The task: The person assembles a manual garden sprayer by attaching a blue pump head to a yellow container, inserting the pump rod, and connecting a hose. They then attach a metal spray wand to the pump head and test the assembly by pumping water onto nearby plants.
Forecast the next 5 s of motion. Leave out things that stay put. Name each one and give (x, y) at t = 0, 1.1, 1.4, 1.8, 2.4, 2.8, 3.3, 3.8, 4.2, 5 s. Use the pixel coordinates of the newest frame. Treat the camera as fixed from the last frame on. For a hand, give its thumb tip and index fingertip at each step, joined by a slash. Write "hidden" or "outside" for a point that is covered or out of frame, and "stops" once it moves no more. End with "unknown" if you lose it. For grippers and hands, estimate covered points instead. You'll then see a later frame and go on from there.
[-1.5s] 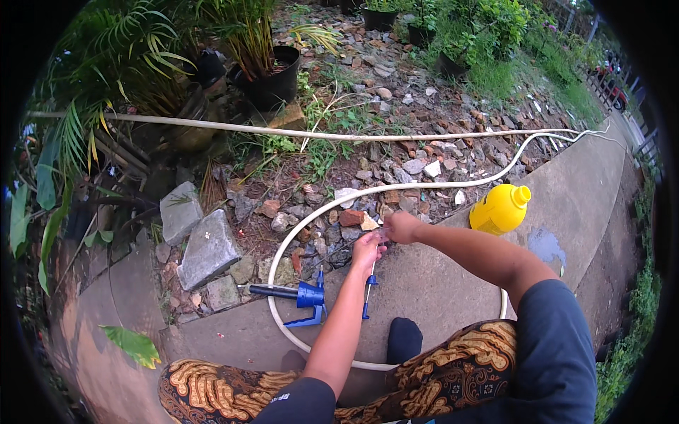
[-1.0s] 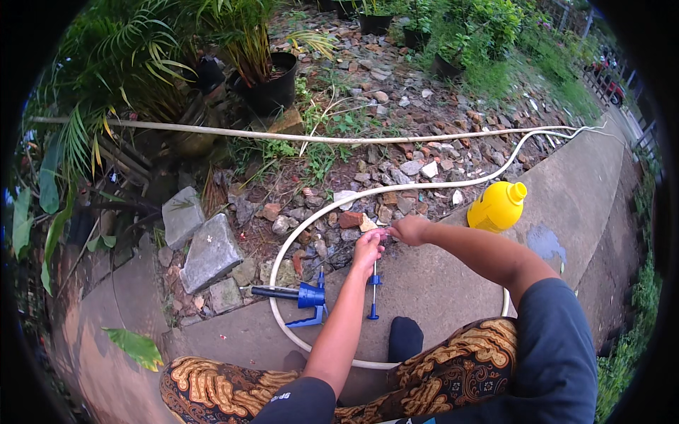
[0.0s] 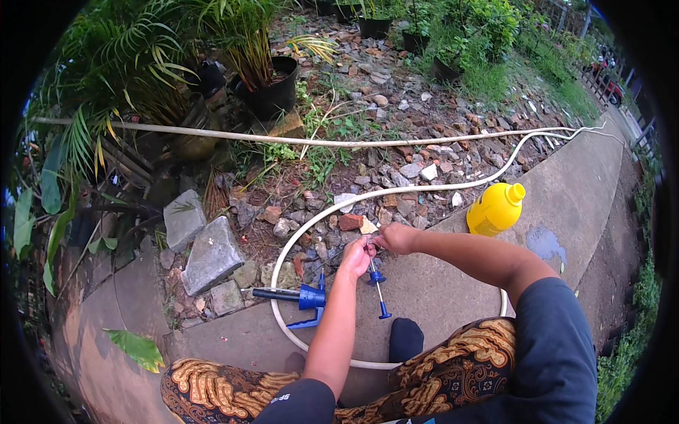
blue sprayer pump head: (310, 298) (310, 298) (310, 298) (310, 298) (310, 298) (310, 300) (308, 237) (311, 231) (316, 234) (315, 235)
metal pump rod with blue cap and handle: (377, 279) (371, 278) (368, 279) (362, 284) (344, 262) (385, 279) stops
white garden hose: (393, 190) (393, 190) (392, 190) (389, 191) (378, 193) (384, 191) (386, 190) (396, 188) stops
left hand: (363, 232)/(372, 234) (362, 233)/(366, 228) (364, 234)/(367, 229) (356, 230)/(364, 232) (303, 241)/(305, 237) (290, 305)/(298, 289) (310, 242)/(306, 221) (312, 237)/(303, 211) (315, 239)/(308, 215) (314, 240)/(307, 218)
right hand: (375, 239)/(387, 238) (392, 244)/(393, 243) (389, 243)/(394, 244) (388, 247)/(390, 247) (347, 266)/(353, 271) (383, 241)/(384, 229) (374, 223)/(386, 222) (347, 230)/(347, 222) (341, 235)/(355, 232) (338, 230)/(358, 231)

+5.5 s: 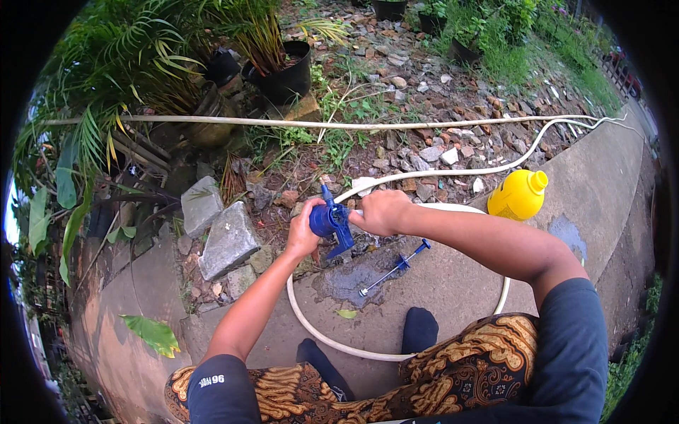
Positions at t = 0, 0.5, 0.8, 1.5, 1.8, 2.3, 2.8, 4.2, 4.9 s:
blue sprayer pump head: (329, 220) (332, 219) (329, 213) (317, 208) (328, 199) (339, 209) (336, 208) (329, 203) (313, 191)
white garden hose: (411, 174) (413, 174) (414, 173) (419, 174) (421, 174) (426, 172) (426, 172) (426, 171) (414, 174)
left hand: (328, 222)/(322, 202) (327, 221)/(322, 201) (322, 217)/(318, 196) (291, 195)/(295, 194) (304, 201)/(312, 182) (322, 216)/(321, 195) (320, 214)/(316, 194) (321, 212)/(314, 194) (305, 186)/(313, 191)
right hand: (352, 215)/(375, 215) (355, 213)/(376, 215) (354, 204)/(383, 209) (371, 197)/(398, 207) (366, 202)/(398, 208) (363, 205)/(387, 211) (364, 203)/(387, 214) (368, 201)/(389, 211) (378, 205)/(398, 206)

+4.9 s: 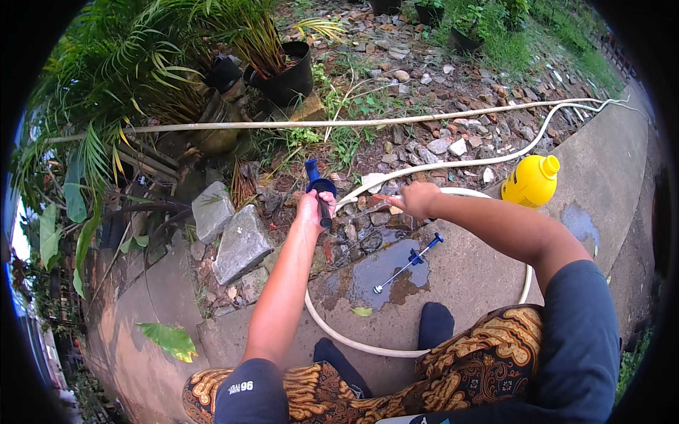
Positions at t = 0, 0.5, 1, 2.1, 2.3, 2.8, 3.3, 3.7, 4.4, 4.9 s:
blue sprayer pump head: (320, 191) (291, 197) (306, 213) (311, 200) (310, 202) (301, 194) (309, 210) (314, 209) (320, 219) (320, 178)
metal pump rod with blue cap and handle: (410, 263) (410, 263) (409, 261) (375, 165) (367, 171) (351, 180) (352, 188) (367, 185) (373, 197) (375, 161)
left hand: (315, 185)/(322, 190) (285, 199)/(286, 188) (291, 208)/(313, 195) (316, 207)/(309, 175) (325, 211)/(314, 177) (306, 193)/(301, 178) (317, 214)/(320, 191) (325, 221)/(336, 208) (334, 234)/(345, 226) (299, 191)/(296, 172)
right hand: (389, 201)/(408, 200) (426, 210)/(428, 189) (431, 249)/(425, 240) (416, 157)/(444, 152) (409, 166)/(439, 158) (397, 179)/(425, 178) (400, 186)/(411, 175) (413, 176)/(438, 177) (417, 186)/(445, 186) (419, 160)/(436, 161)

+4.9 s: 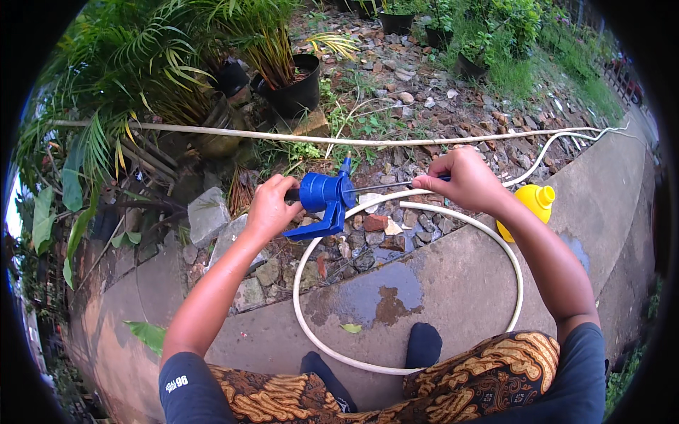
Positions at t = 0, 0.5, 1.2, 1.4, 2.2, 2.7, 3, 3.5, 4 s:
blue sprayer pump head: (320, 195) (323, 212) (351, 193) (359, 190) (341, 225) (319, 190) (332, 168) (284, 175) (290, 189)
metal pump rod with blue cap and handle: (382, 187) (396, 198) (414, 165) (441, 139) (411, 210) (402, 196) (378, 215) (383, 192) (391, 200)
left hand: (299, 205)/(297, 187) (314, 212)/(310, 191) (359, 197)/(347, 174) (375, 200)/(356, 180) (345, 214)/(335, 209) (288, 174)/(288, 168) (284, 123)/(283, 126) (284, 173)/(281, 158) (300, 182)/(295, 174)
right hand: (420, 186)/(436, 188) (441, 182)/(459, 177) (460, 160)/(471, 167) (473, 151)/(490, 172) (476, 202)/(508, 201) (440, 201)/(453, 208) (394, 253)/(390, 223) (426, 215)/(443, 203) (446, 236)/(460, 228)

